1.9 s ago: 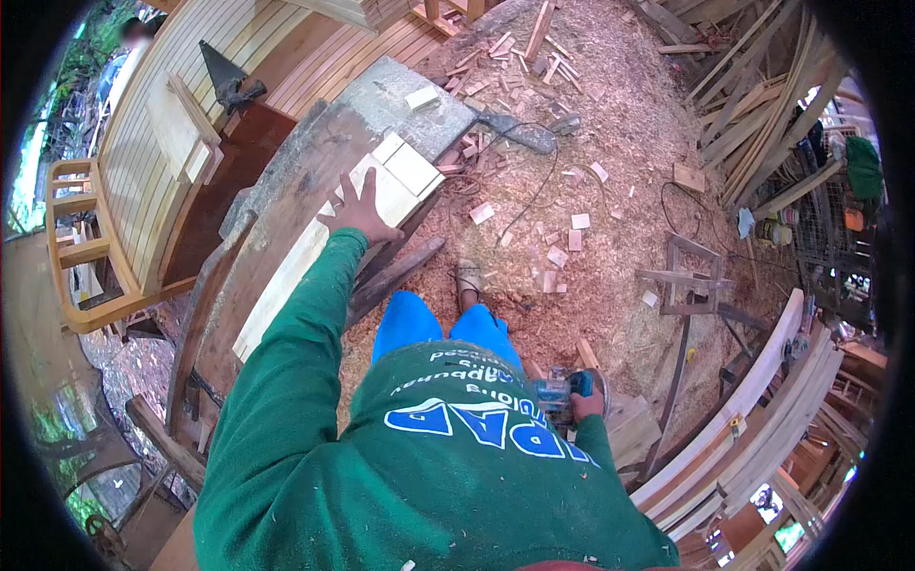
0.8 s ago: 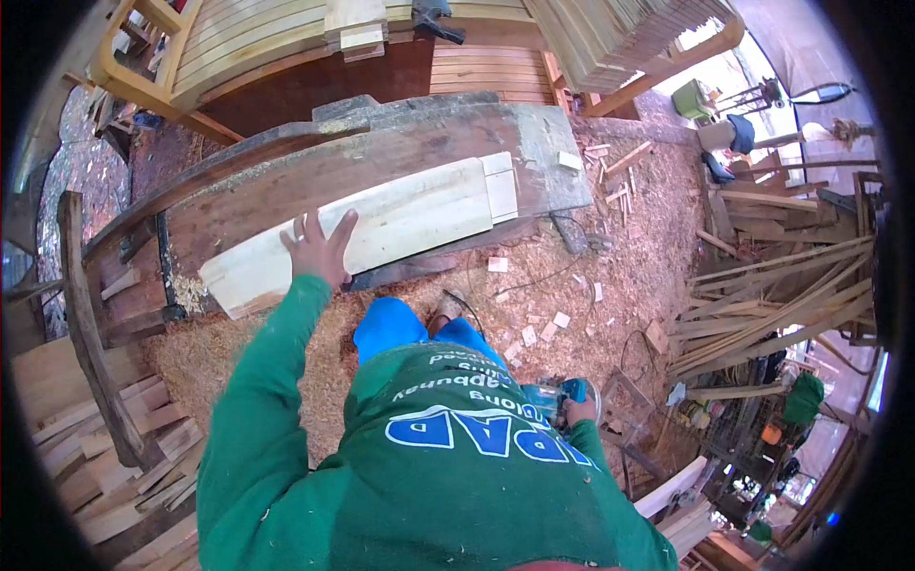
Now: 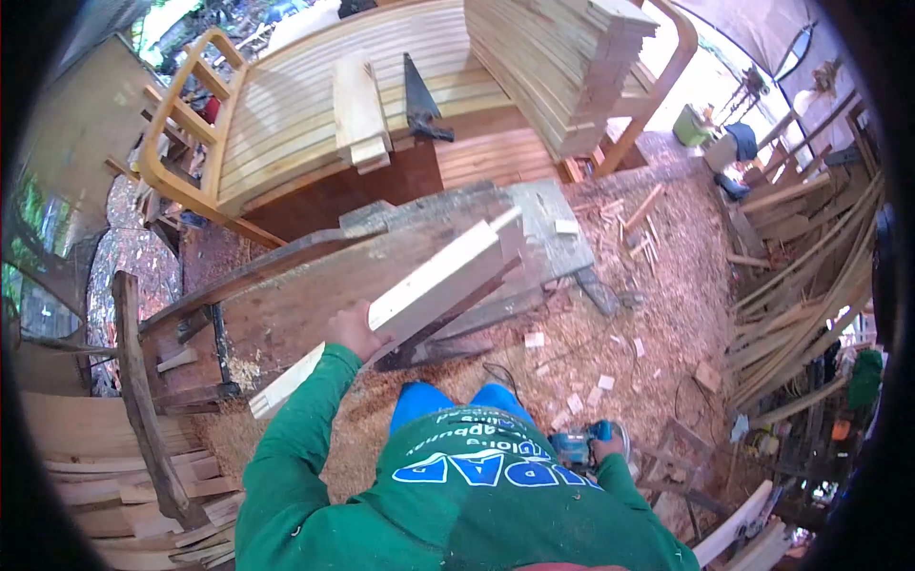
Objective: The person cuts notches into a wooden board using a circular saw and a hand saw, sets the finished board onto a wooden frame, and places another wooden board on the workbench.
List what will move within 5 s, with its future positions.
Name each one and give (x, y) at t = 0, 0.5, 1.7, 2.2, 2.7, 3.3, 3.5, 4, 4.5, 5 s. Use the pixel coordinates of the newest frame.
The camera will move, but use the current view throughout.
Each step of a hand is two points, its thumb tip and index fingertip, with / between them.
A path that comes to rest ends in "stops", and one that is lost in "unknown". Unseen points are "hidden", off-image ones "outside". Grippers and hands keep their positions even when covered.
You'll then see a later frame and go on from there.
pale wooden board with notched ends: (389, 307) (280, 259) (426, 305) (435, 316) (427, 320) stops
blue circular saw: (589, 443) (599, 430) (609, 397) (541, 354) (513, 339) (510, 335) stops
left hand: (391, 337)/(367, 316) (280, 267)/(270, 260) (429, 284)/(406, 261) (443, 286)/(423, 279) (394, 279)/(390, 287) stops
right hand: (593, 443)/(598, 437) (602, 430)/(607, 425) (610, 408)/(616, 400) (552, 365)/(557, 360) (535, 342)/(533, 358) (532, 338)/(528, 351) (531, 337)/(528, 349) stops

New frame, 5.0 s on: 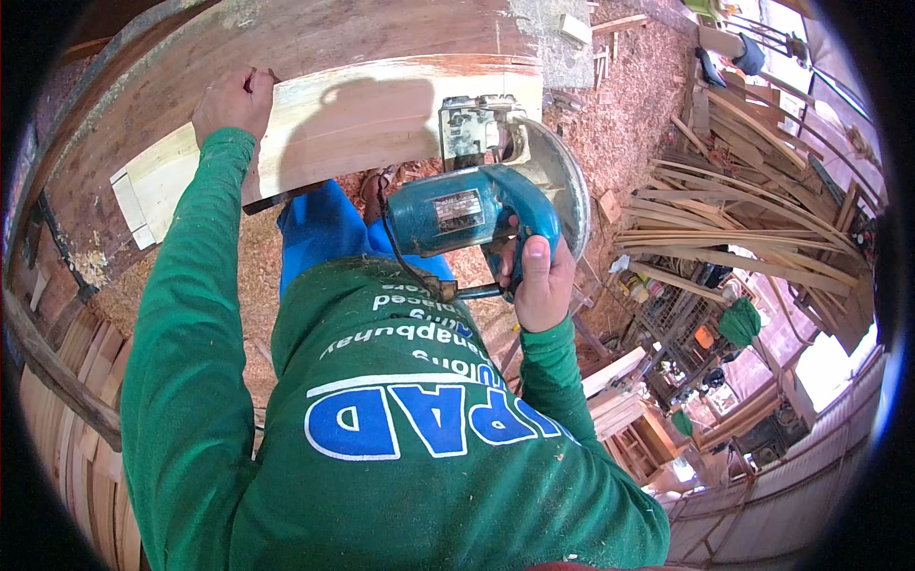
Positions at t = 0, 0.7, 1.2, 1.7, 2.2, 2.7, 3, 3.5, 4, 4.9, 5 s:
blue circular saw: (490, 200) (490, 196) (490, 191) (489, 185) (487, 178) (487, 165) (487, 159) (489, 145) (485, 125) (483, 108) (482, 106)
left hand: (265, 70)/(251, 79) (264, 71)/(253, 78) (264, 73)/(253, 85) (264, 74)/(252, 78) (261, 78)/(252, 86) (257, 82)/(250, 88) (257, 84)/(251, 87) stops
right hand: (536, 235)/(514, 229) (534, 232)/(511, 226) (502, 233)/(512, 220) (501, 237)/(512, 216) (504, 227)/(512, 209) (506, 220)/(512, 197) (506, 212)/(513, 191) (508, 201)/(516, 177) (507, 185)/(515, 163) (509, 167)/(515, 142) (507, 165)/(514, 140)

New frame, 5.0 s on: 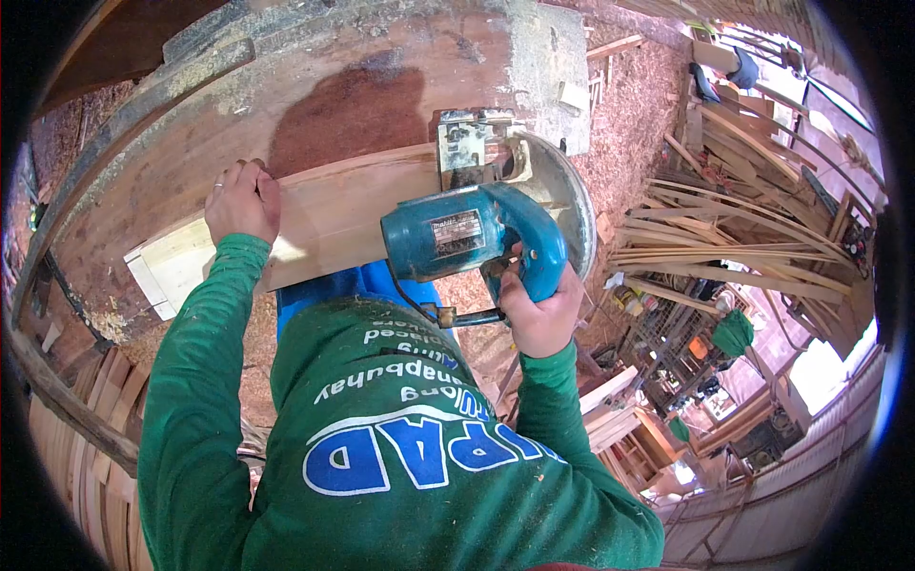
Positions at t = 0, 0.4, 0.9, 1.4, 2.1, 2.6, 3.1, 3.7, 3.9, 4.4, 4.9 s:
pale wooden board with notched ends: (329, 220) (329, 220) (329, 220) (329, 220) (329, 220) (329, 220) (329, 220) (329, 220) (364, 197) (332, 182) (296, 131)
blue circular saw: (489, 220) (491, 213) (491, 200) (494, 170) (535, 347) (490, 375) (505, 364) (500, 361) (500, 348) (505, 337) (502, 336)
left hand: (264, 179)/(259, 171) (265, 180)/(260, 172) (266, 179)/(260, 181) (266, 176)/(259, 178) (410, 190)/(397, 137) (540, 245)/(589, 203) (580, 93)/(568, 73) (506, 216)/(534, 158) (440, 230)/(483, 197) (419, 222)/(461, 155) (305, 216)/(268, 149)
right hand: (510, 280)/(517, 252) (511, 273)/(518, 247) (513, 261)/(518, 235) (518, 217)/(523, 199) (538, 362)/(541, 355) (496, 382)/(497, 377) (507, 371)/(511, 365) (503, 367)/(507, 361) (505, 354)/(511, 347) (508, 339)/(513, 335) (505, 341)/(509, 336)

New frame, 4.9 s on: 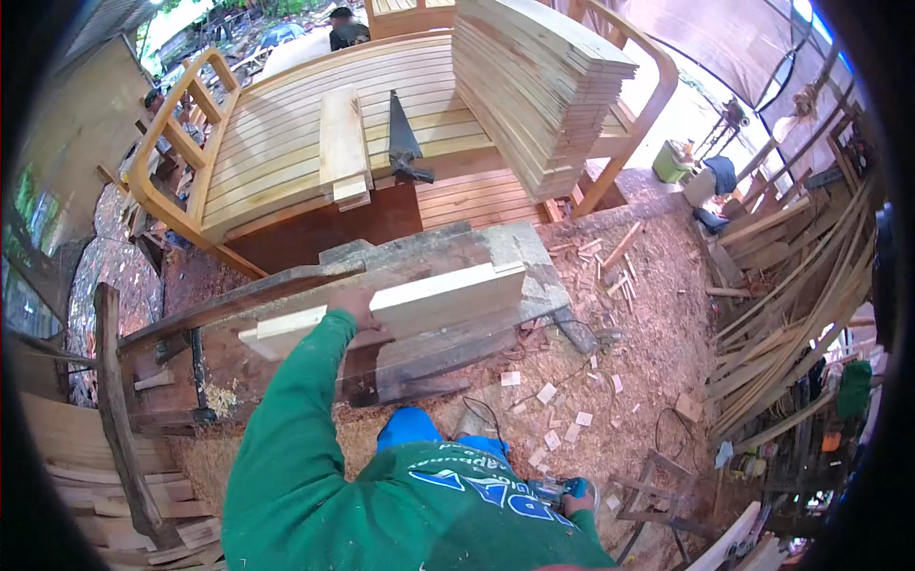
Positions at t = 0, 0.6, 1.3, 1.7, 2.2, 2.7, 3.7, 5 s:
pale wooden board with notched ends: (383, 311) (390, 340) stops
blue circular saw: (563, 494) (578, 488) (571, 481) (573, 480) (572, 462) stops
left hand: (381, 333)/(368, 300) (402, 369)/(408, 312) (407, 381)/(425, 322) (413, 380)/(423, 322) (413, 378)/(423, 318) (413, 376)/(423, 315) (412, 376)/(423, 315) (326, 372)/(298, 357)
right hand: (566, 497)/(572, 494) (576, 489)/(587, 485) (572, 481)/(581, 482) (571, 479)/(580, 478) (569, 466)/(575, 465) stops

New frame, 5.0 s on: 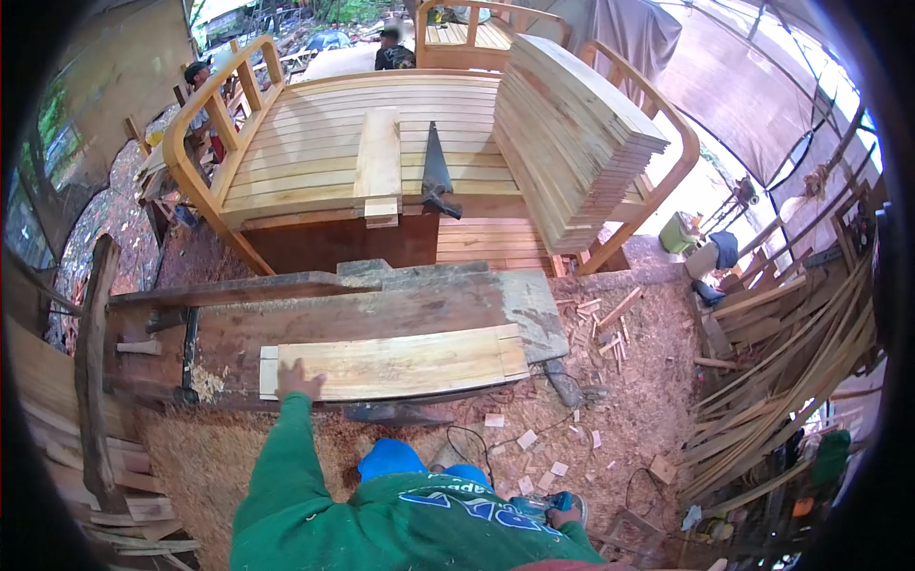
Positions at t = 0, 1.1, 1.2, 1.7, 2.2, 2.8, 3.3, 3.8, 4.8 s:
pale wooden board with notched ends: (396, 367) (418, 365) stops
blue circular saw: (553, 508) (528, 423) (523, 414) (510, 390) (507, 383) (506, 378) stops
left hand: (326, 380)/(299, 359) (339, 339)/(324, 330) (363, 331)/(352, 329) (375, 330)/(369, 335) stops
right hand: (551, 511)/(557, 510) (535, 440)/(544, 425) (531, 431)/(539, 418) (531, 388)/(527, 407) (528, 383)/(521, 395) (525, 381)/(521, 391) stops

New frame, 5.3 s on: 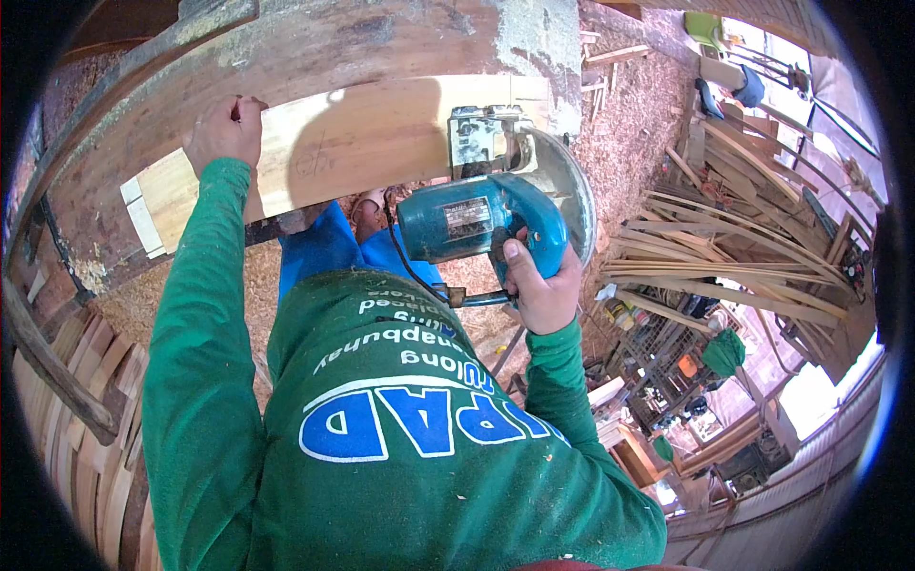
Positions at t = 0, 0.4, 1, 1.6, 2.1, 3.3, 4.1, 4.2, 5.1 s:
blue circular saw: (497, 207) (496, 202) (496, 186) (498, 169) (499, 156) (495, 127) (496, 107) (496, 104) (512, 88)
right hand: (511, 245)/(520, 239) (510, 248)/(519, 231) (513, 239)/(522, 218) (519, 219)/(524, 202) (522, 211)/(526, 190) (521, 183)/(525, 159) (524, 161)/(527, 140) (523, 157)/(527, 137) (543, 138)/(549, 114)

